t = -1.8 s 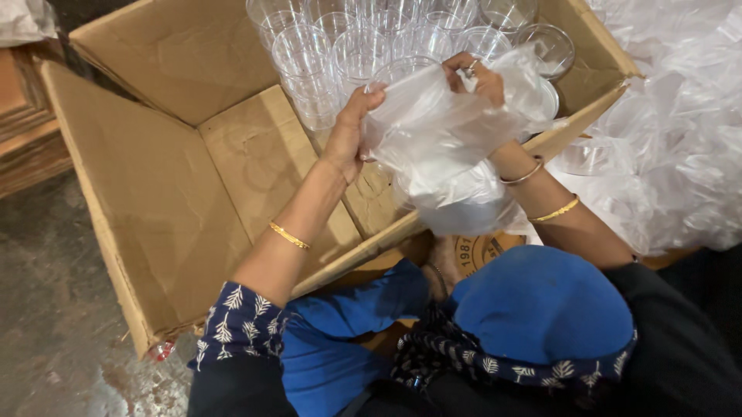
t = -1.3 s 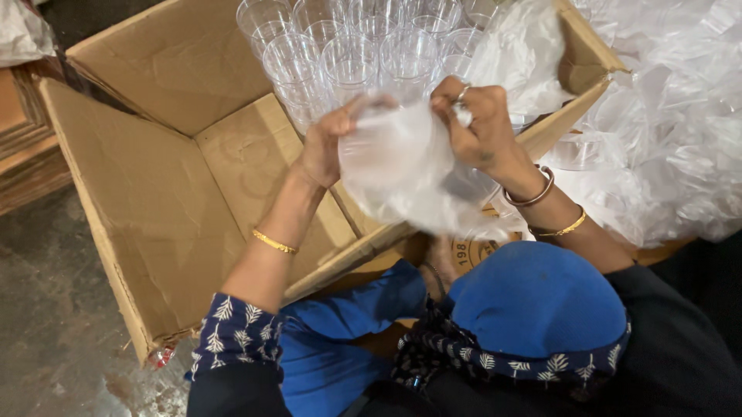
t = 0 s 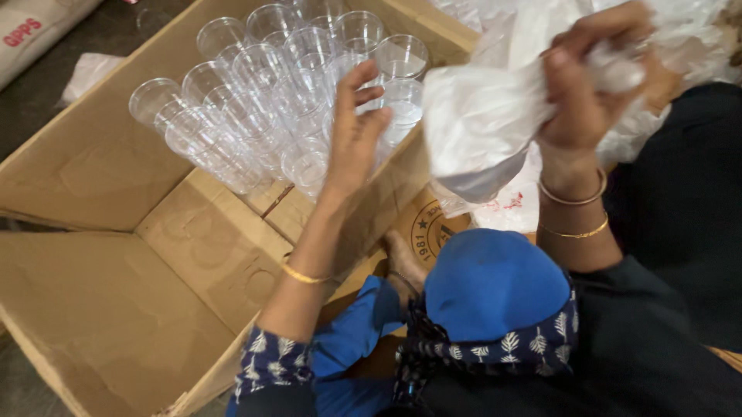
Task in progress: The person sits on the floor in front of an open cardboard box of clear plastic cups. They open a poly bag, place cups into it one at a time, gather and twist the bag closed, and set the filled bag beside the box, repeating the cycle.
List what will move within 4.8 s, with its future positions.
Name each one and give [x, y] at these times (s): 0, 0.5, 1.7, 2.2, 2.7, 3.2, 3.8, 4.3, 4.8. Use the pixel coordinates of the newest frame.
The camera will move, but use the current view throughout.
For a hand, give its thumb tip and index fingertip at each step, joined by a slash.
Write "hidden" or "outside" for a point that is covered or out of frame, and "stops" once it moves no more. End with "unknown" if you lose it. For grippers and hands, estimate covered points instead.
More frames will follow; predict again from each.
bunch of thin poly bags: [485, 116] [393, 178] [365, 186] [371, 184] [366, 178] [372, 133] [475, 82] [464, 56] [456, 68]
clear poly bag: hidden hidden hidden [362, 212] [356, 212] [376, 249] [392, 165] [404, 147] [382, 152]
left hand: [406, 125]/[387, 70] [347, 153]/[339, 143] [316, 148]/[312, 154] [326, 151]/[323, 157] [296, 149]/[312, 157] [301, 182]/[308, 186] [325, 144]/[323, 139] [366, 129]/[348, 137] [314, 103]/[321, 103]
right hand: [550, 56]/[583, 30] [385, 129]/[381, 97] [344, 131]/[365, 118] [348, 125]/[355, 133] [344, 144]/[353, 133] [366, 150]/[376, 162] [407, 100]/[409, 93] [405, 112]/[399, 93] [392, 92]/[393, 80]

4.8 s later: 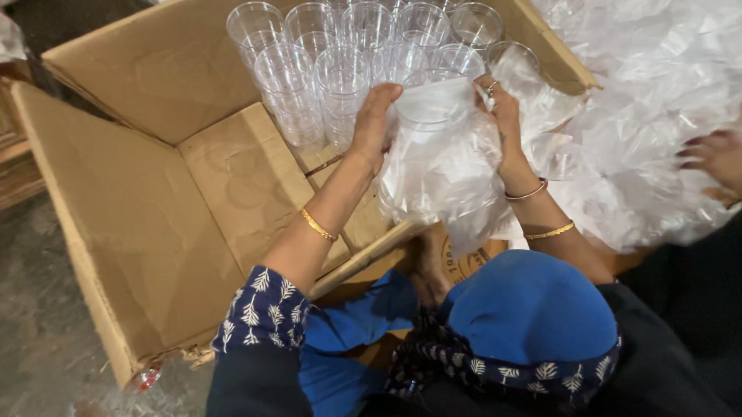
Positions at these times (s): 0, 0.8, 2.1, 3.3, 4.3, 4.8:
bunch of thin poly bags: [539, 102] [475, 163] [523, 101] [502, 111] [491, 124] [490, 122]
clear poly bag: [438, 156] [381, 165] hidden hidden hidden hidden
clear poly bag: hidden hidden [449, 223] [453, 230] [437, 235] [431, 241]
clear plastic cup: [431, 114] [362, 178] hidden hidden hidden hidden
left hand: [395, 89]/[399, 91] [368, 147]/[393, 132] [415, 145]/[414, 151] [421, 150]/[413, 148] [379, 148]/[384, 159] [400, 153]/[400, 165]
right hand: [469, 103]/[473, 92] [531, 81]/[527, 93] [470, 148]/[481, 109] [444, 132]/[443, 142] [447, 131]/[439, 148] [433, 147]/[433, 150]

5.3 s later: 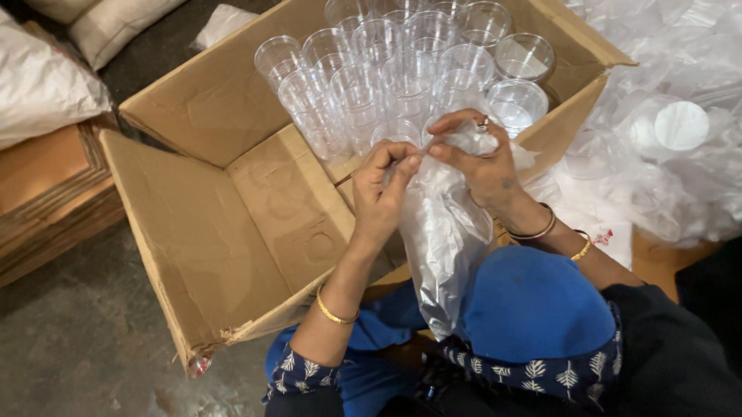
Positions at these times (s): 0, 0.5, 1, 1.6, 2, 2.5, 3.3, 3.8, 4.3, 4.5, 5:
bunch of thin poly bags: [481, 133] [464, 132] [473, 150] [498, 119] [521, 104] [517, 109] [492, 124] [492, 109] [448, 129] [453, 135] [543, 62]
clear poly bag: [441, 237] [438, 229] [445, 237] [458, 222] [478, 203] [449, 202] [438, 199] [436, 222] [430, 241] [456, 238] [439, 123]
left hand: [416, 159]/[419, 159] [417, 155]/[412, 161] [416, 159]/[424, 156] [432, 176]/[442, 172] [451, 186]/[431, 152] [412, 172]/[403, 145] [410, 157]/[411, 160] [416, 163]/[416, 164] [373, 171]/[382, 171] [376, 200]/[374, 184] [383, 102]/[378, 101]
right hand: [434, 153]/[441, 137] [438, 150]/[443, 141] [441, 130]/[450, 149] [440, 124]/[458, 137] [440, 126]/[451, 125] [441, 127]/[452, 132] [431, 142]/[457, 139] [436, 142]/[439, 145] [459, 135]/[456, 148] [473, 174]/[487, 176] [453, 85]/[452, 61]

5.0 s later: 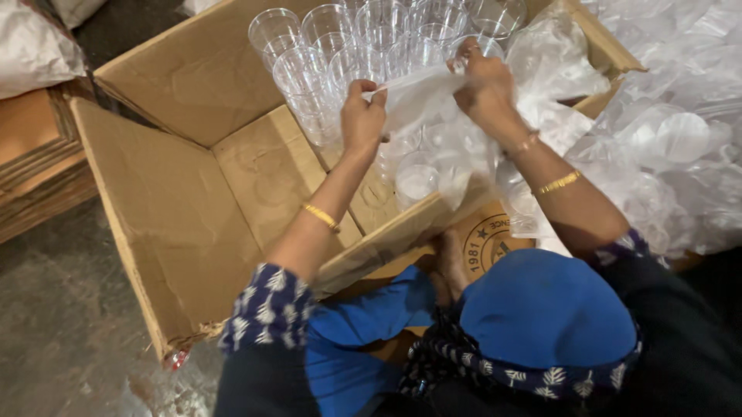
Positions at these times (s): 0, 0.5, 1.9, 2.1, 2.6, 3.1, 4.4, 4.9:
bunch of thin poly bags: [551, 70] [532, 67] [518, 70] [520, 74] [509, 71] [490, 81] [520, 72] [550, 114]
clear poly bag: [438, 122] [437, 120] [426, 84] [426, 80] [416, 96] [414, 119] [450, 288] hidden
clear plastic cup: hidden [405, 65] [405, 65] [405, 65] [408, 84] [411, 113] [430, 294] hidden
left hand: [383, 95]/[377, 93] [401, 79]/[383, 84] [378, 83]/[362, 62] [379, 78]/[371, 61] [372, 83]/[369, 75] [367, 105]/[369, 102] [400, 223]/[406, 236] [308, 253]/[312, 239]
right hand: [456, 83]/[457, 58] [447, 80]/[441, 61] [420, 28]/[420, 22] [411, 41]/[416, 44] [410, 52]/[415, 55] [403, 74]/[396, 83] [422, 155]/[424, 152] unknown

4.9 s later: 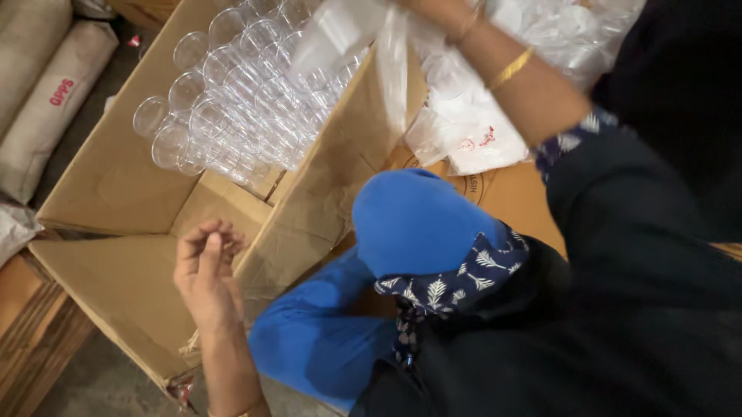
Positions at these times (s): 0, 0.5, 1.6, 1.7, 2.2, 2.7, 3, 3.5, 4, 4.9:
bunch of thin poly bags: [298, 44] [335, 59] [247, 34] [251, 40] [253, 68] [271, 45] [282, 60] [289, 64] [309, 129] [246, 72]
clear poly bag: hidden hidden [276, 118] [269, 119] [258, 125] [285, 135] [282, 115] [252, 131] [252, 148] [207, 142]
left hand: [213, 235]/[211, 224] [216, 245]/[211, 232] [225, 114]/[213, 113] [226, 116]/[213, 114] [223, 129]/[222, 126] [239, 130]/[244, 135] [230, 128]/[234, 130] [216, 126]/[222, 125] [187, 144]/[183, 142] [154, 143]/[161, 151]

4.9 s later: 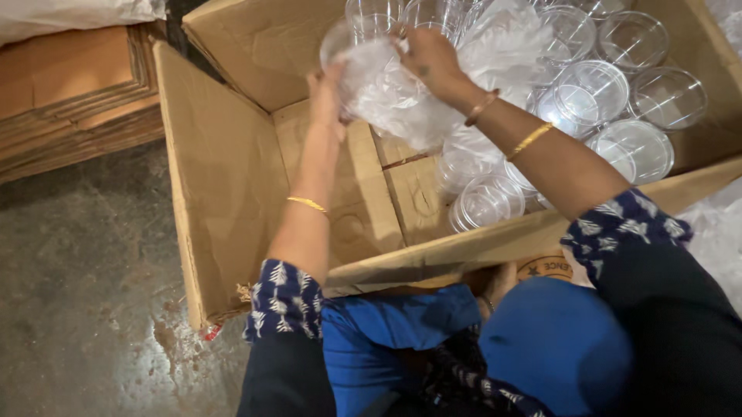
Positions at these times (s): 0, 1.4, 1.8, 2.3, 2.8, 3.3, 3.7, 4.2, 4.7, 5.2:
bunch of thin poly bags: [499, 64] hidden outside [700, 117] [654, 134] [662, 141] [648, 139] [628, 153] [615, 151] [610, 152]
left hand: [344, 54]/[336, 57] [391, 77]/[380, 75] [447, 90]/[412, 70] [533, 137]/[507, 116] [387, 105]/[371, 55] [415, 101]/[393, 55] [495, 119]/[508, 74] [392, 143]/[391, 94] [399, 137]/[384, 93] [424, 163]/[418, 115]

